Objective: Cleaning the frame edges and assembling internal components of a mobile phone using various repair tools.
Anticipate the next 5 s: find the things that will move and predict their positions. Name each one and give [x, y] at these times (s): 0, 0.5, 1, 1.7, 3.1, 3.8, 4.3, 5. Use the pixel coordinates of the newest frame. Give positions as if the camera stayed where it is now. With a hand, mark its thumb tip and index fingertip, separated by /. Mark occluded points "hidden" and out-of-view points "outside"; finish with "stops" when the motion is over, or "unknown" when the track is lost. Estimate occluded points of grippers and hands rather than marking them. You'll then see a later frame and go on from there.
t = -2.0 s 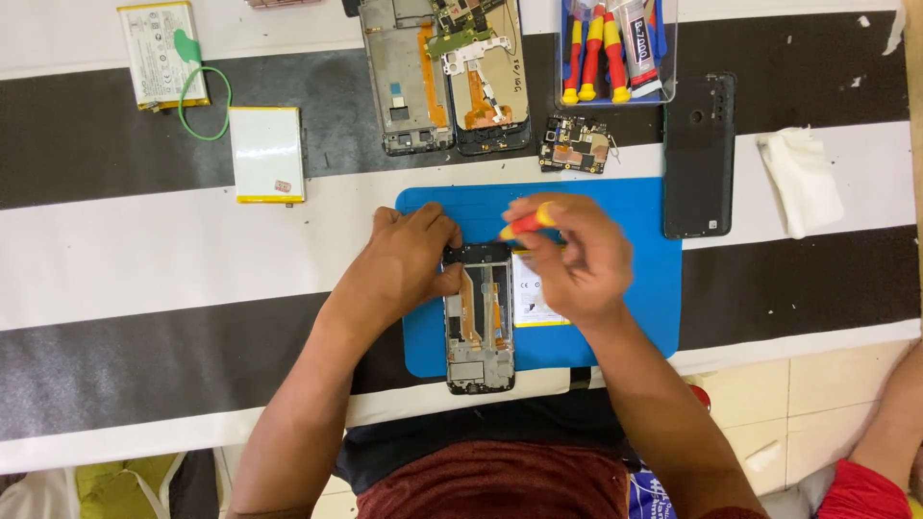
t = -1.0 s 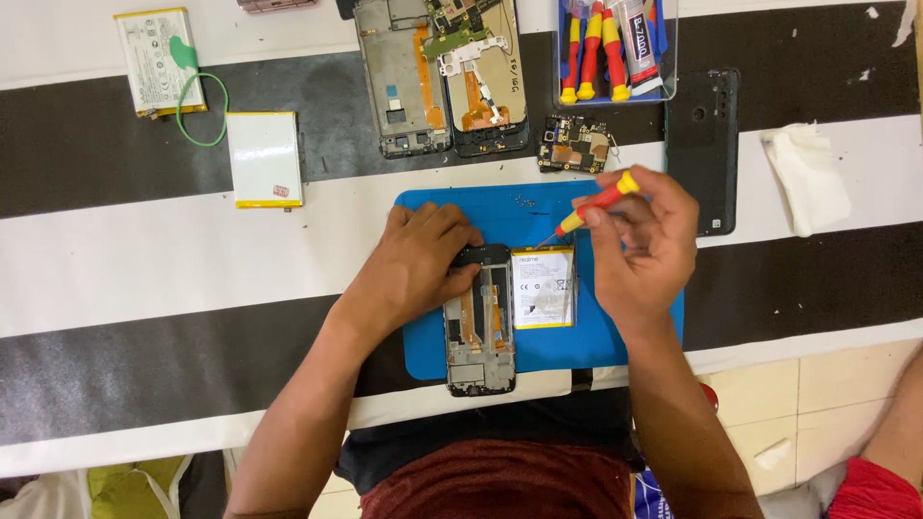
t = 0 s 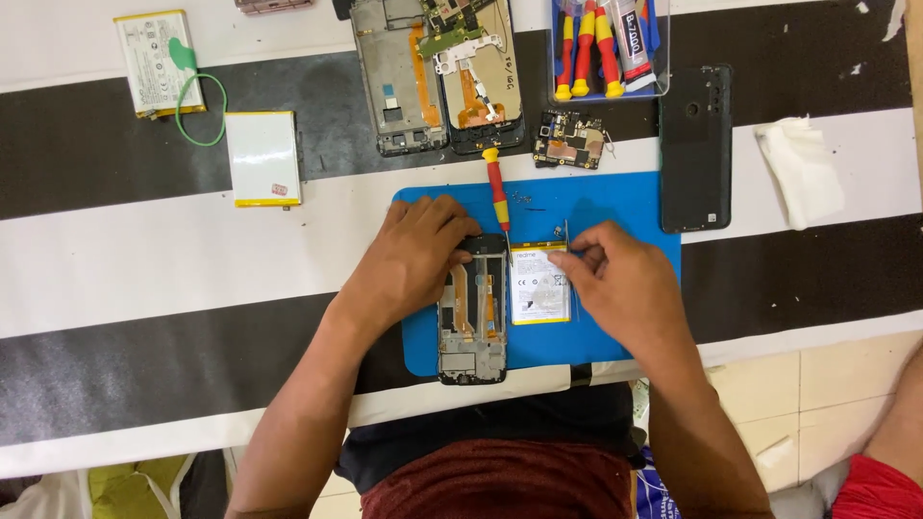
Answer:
metal tweezers: [568, 261] [599, 250] [562, 284] [534, 302] [512, 303] [513, 307] [512, 309] [529, 303]
left hand: [472, 251]/[475, 233] [474, 256]/[477, 238] [474, 259]/[478, 235] [460, 258]/[471, 239] [459, 256]/[468, 239] [471, 252]/[472, 238] [469, 245]/[469, 237] [468, 281]/[491, 273]
right hand: [560, 256]/[575, 249] [604, 244]/[612, 241] [570, 290]/[571, 277] [507, 284]/[509, 276] [498, 296]/[493, 288] [497, 292]/[488, 281] [496, 301]/[484, 284] [507, 286]/[499, 284]

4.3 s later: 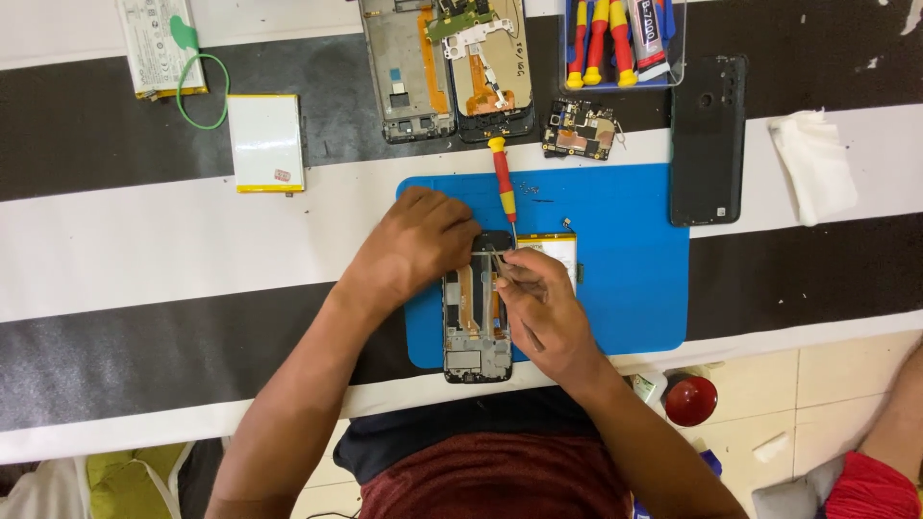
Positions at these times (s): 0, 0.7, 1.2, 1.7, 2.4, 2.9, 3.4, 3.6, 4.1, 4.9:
metal tweezers: [518, 301] [535, 296] [533, 289] [531, 284] [521, 299] [512, 301] [509, 295] [511, 299] [518, 297] [526, 292]
left hand: [474, 235]/[475, 228] [473, 272]/[498, 264] [484, 295]/[462, 289] [466, 282]/[453, 284] [464, 284]/[467, 224] [466, 284]/[470, 230] [467, 284]/[471, 230] [467, 285]/[469, 230] [467, 284]/[471, 230] [471, 272]/[471, 232]
right hand: [501, 293]/[490, 276] [514, 277]/[505, 276] [511, 269]/[502, 268] [507, 269]/[502, 268] [496, 277]/[495, 275] [491, 288]/[491, 280] [494, 292]/[490, 280] [496, 292]/[493, 279] [499, 294]/[498, 281] [509, 277]/[505, 276]

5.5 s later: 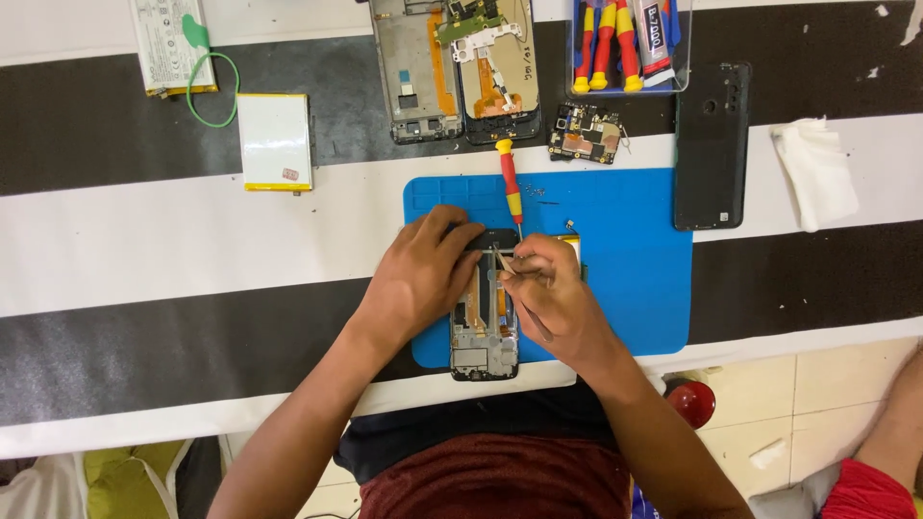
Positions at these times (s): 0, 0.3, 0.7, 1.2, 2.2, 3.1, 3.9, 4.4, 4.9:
metal tweezers: [521, 293] [514, 288] [536, 303] [647, 248] hidden [581, 234] [585, 269] [580, 284] [580, 268]
left hand: [477, 250]/[479, 232] [480, 245]/[483, 230] [483, 243]/[486, 231] [483, 243]/[481, 229] [493, 252]/[490, 228] stops
right hand: [508, 285]/[508, 285] [501, 290]/[501, 287] [512, 292]/[510, 290] [623, 260]/[656, 207] [546, 211]/[563, 187] [572, 243]/[583, 223] [556, 272]/[580, 251] [551, 275]/[571, 263] [562, 273]/[590, 252]

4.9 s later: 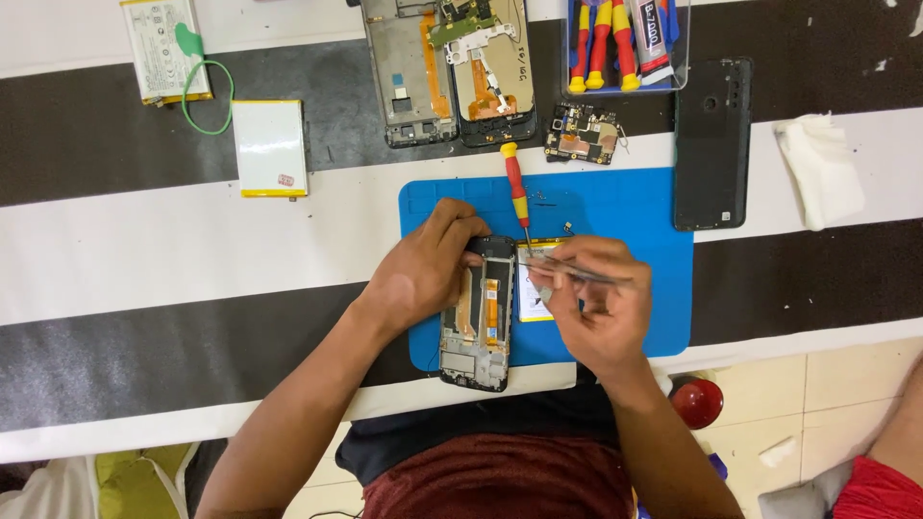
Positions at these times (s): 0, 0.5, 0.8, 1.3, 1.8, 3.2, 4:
metal tweezers: [574, 271] [584, 274] [582, 277] [581, 262] [582, 269] [573, 289] [553, 299]
right hand: [556, 276]/[583, 255] [576, 272]/[582, 269] [575, 276]/[577, 272] [574, 264]/[574, 257] [573, 269]/[574, 263] [553, 283]/[562, 279] [529, 285]/[542, 288]

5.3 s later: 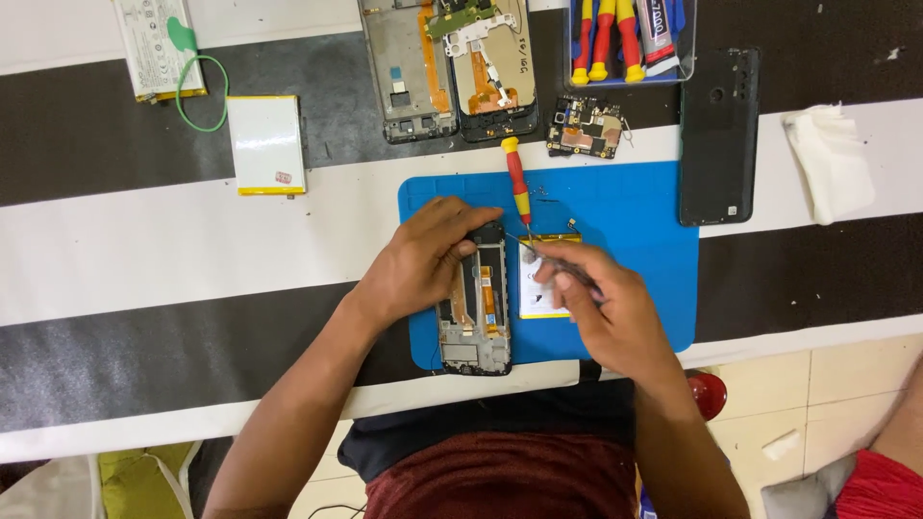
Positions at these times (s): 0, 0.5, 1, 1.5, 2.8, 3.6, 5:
metal tweezers: [555, 264] [566, 248] [580, 252] [554, 248] [538, 289] [554, 250] [570, 228]
right hand: [565, 273]/[543, 245] [568, 260]/[564, 234] [584, 264]/[579, 241] [528, 259]/[545, 219] [528, 268]/[519, 266] [547, 235]/[533, 240] [566, 226]/[552, 227]

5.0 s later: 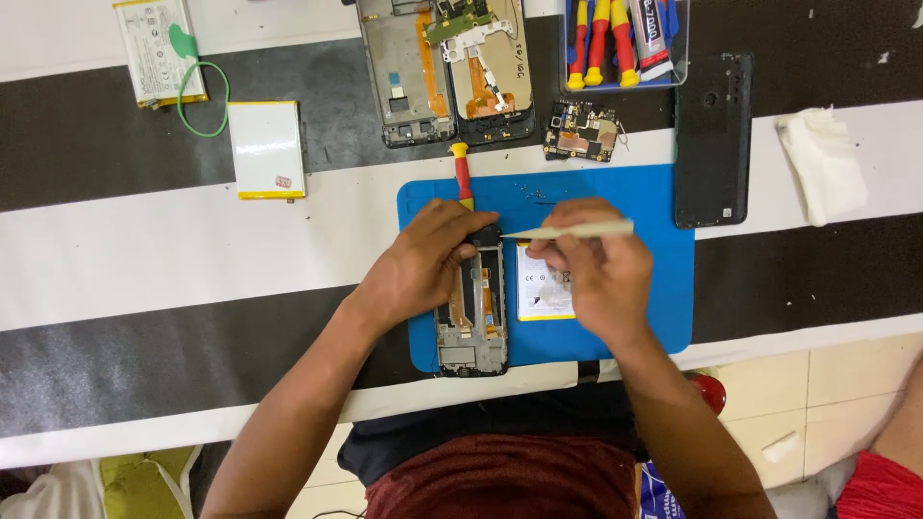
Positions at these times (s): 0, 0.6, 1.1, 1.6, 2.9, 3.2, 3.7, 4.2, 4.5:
metal tweezers: [568, 231] [563, 221] [549, 280] [562, 219] [563, 254] [563, 251] [573, 238] [567, 242] [562, 241]
right hand: [564, 228]/[550, 230] [557, 221]/[543, 221] [541, 261]/[522, 260] [564, 218]/[551, 214] [565, 250]/[548, 241] [558, 243]/[542, 240] [569, 238]/[556, 236] [570, 246]/[559, 239] [564, 242]/[554, 235]

